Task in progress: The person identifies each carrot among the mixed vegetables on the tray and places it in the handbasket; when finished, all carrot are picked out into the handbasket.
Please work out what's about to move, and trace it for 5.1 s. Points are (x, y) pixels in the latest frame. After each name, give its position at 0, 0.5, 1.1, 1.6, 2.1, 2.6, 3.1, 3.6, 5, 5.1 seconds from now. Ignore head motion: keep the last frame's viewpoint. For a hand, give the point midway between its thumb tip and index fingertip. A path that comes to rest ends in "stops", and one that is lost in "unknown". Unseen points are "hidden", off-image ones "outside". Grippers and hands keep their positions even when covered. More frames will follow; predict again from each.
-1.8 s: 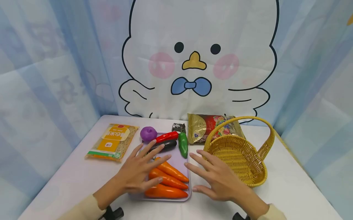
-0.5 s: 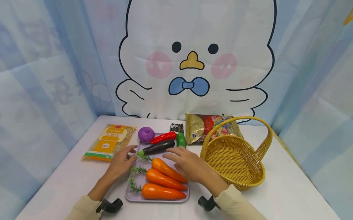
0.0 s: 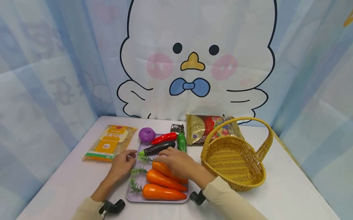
orange carrot with green leaves: (167, 171) (167, 172) (167, 170) (164, 171) (157, 171) (158, 164) (162, 160) (171, 159) (209, 156) (211, 155)
right hand: (161, 163) (158, 166) (161, 164) (163, 162) (162, 162) (165, 162) (170, 160) (179, 159) (214, 155) (216, 154)

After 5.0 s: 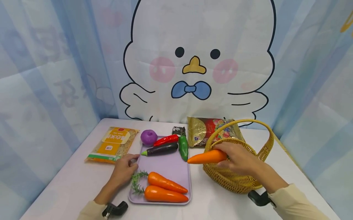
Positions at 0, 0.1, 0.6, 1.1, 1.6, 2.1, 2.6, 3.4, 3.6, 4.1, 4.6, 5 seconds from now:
orange carrot with green leaves: (211, 157) (213, 157) (221, 154) (225, 154) (221, 153) (219, 154) (219, 154) stops
right hand: (216, 156) (217, 156) (225, 153) (230, 152) (226, 152) (223, 148) (223, 148) (217, 149) (214, 156) (209, 160) (195, 167) (181, 169)

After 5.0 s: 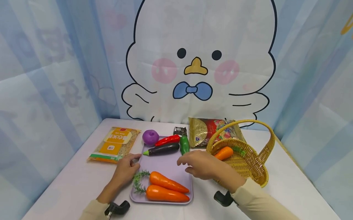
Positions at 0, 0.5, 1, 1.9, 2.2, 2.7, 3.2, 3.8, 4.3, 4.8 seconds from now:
orange carrot with green leaves: (167, 183) (167, 183) (167, 183) (172, 180) (174, 180) (176, 181) (170, 178) (166, 172) (167, 168) (173, 165)
right hand: (183, 169) (170, 173) (163, 177) (167, 176) (168, 172) (171, 171) (173, 167) (174, 164) (175, 164) (181, 163)

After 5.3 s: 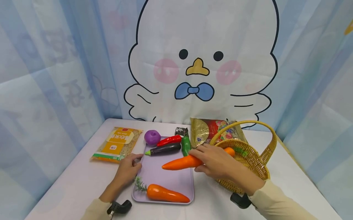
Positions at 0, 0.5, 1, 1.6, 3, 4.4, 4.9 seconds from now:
orange carrot with green leaves: (185, 163) (194, 163) (206, 163) (220, 162) (229, 161) (229, 165) (233, 166)
right hand: (192, 162) (202, 161) (211, 161) (224, 161) (235, 161) (234, 166) (231, 160)

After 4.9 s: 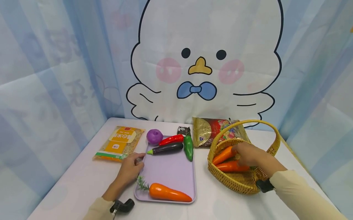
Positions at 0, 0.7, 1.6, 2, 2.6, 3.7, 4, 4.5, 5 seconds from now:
orange carrot with green leaves: (168, 193) (168, 193) (168, 193) (168, 193) (168, 193) (173, 189) (177, 184) (181, 179) (179, 175)
right hand: (234, 160) (224, 153) (201, 169) (188, 172) (168, 179) (164, 186) (169, 177) (176, 166) (184, 163)

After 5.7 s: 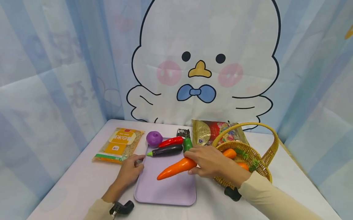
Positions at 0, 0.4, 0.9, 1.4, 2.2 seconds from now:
orange carrot with green leaves: (179, 167) (184, 164) (193, 163) (210, 160) (235, 161)
right hand: (187, 164) (192, 164) (201, 164) (216, 161) (240, 163)

